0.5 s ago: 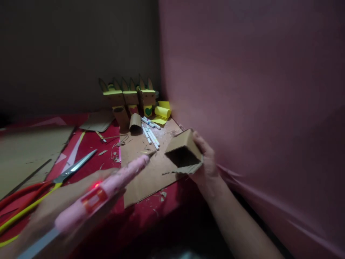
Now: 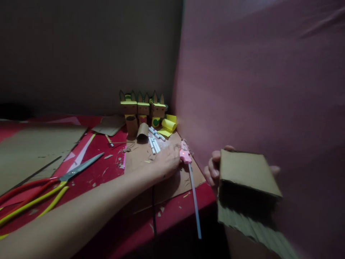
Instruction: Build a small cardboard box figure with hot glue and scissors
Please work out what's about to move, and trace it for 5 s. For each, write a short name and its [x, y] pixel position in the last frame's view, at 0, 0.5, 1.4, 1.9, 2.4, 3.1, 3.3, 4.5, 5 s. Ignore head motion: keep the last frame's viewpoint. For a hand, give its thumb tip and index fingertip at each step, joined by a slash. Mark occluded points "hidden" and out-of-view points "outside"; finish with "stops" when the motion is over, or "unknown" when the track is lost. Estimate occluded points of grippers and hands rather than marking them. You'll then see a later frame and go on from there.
small cardboard box: [248, 189] [188, 158] [149, 154] [140, 165] [141, 177] [144, 175] [144, 175] [144, 171] [144, 171]
left hand: [182, 160]/[179, 152] [172, 154]/[172, 153] [144, 177]/[141, 147] [142, 171]/[139, 151] unknown
right hand: [276, 164]/[230, 148] [198, 141]/[183, 142] [161, 141]/[152, 141] [149, 155]/[150, 148] [146, 167]/[147, 155] [145, 173]/[144, 157] [145, 173]/[143, 158] [146, 197]/[145, 180] [149, 184]/[144, 180]

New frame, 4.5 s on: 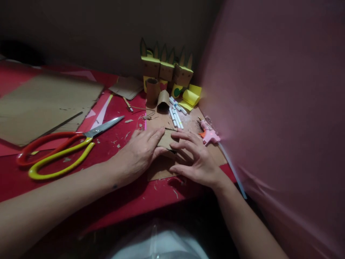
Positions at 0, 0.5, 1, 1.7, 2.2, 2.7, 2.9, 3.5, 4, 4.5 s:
small cardboard box: [168, 140] [168, 140] [168, 142] [168, 143] [168, 142] [168, 144] [170, 143] [168, 145] [168, 145] [169, 148]
left hand: [167, 149]/[165, 131] [165, 148]/[164, 131] [166, 148]/[164, 131] [168, 144]/[168, 130] [169, 146]/[168, 130] [169, 155]/[169, 135] [167, 153]/[164, 144] [162, 155]/[169, 133] [161, 152]/[166, 127] [164, 157]/[167, 126]
right hand: [170, 165]/[170, 149] [172, 153]/[170, 149] [173, 152]/[169, 151] [171, 158]/[169, 150] [174, 153]/[169, 150] [175, 154]/[171, 150] [178, 157]/[171, 151] [178, 153]/[172, 151] [177, 158]/[177, 139] [172, 168]/[181, 127]

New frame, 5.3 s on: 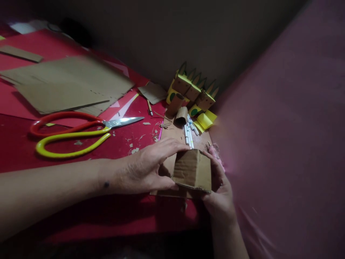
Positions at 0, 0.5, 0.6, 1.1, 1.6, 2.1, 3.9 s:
small cardboard box: [192, 170] [195, 172] [195, 173] [191, 167] [187, 166] [187, 169] [138, 86]
left hand: [184, 186]/[196, 155] [182, 181]/[189, 157] [183, 182]/[189, 159] [181, 186]/[192, 154] [178, 182]/[185, 151] [180, 179]/[184, 152] [125, 65]/[134, 75]
right hand: [201, 195]/[207, 156] [210, 189]/[205, 156] [208, 187]/[205, 156] [200, 181]/[202, 152] [187, 197]/[199, 146] [181, 209]/[202, 147] [198, 129]/[197, 134]

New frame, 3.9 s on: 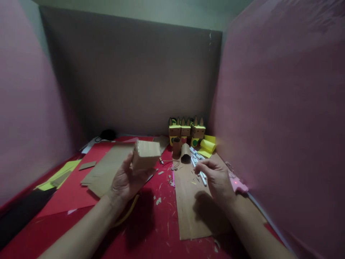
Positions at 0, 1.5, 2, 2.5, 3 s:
small cardboard box: [146, 155] [162, 159] [173, 177] [177, 178] [176, 183]
left hand: [136, 151]/[143, 150] [161, 173]/[154, 152] [171, 188]/[168, 164] [174, 194]/[170, 167] [146, 175]/[150, 174]
right hand: [194, 164]/[196, 168] [182, 163]/[180, 169] [167, 195]/[175, 157] [169, 198]/[177, 164] [170, 198]/[177, 167]

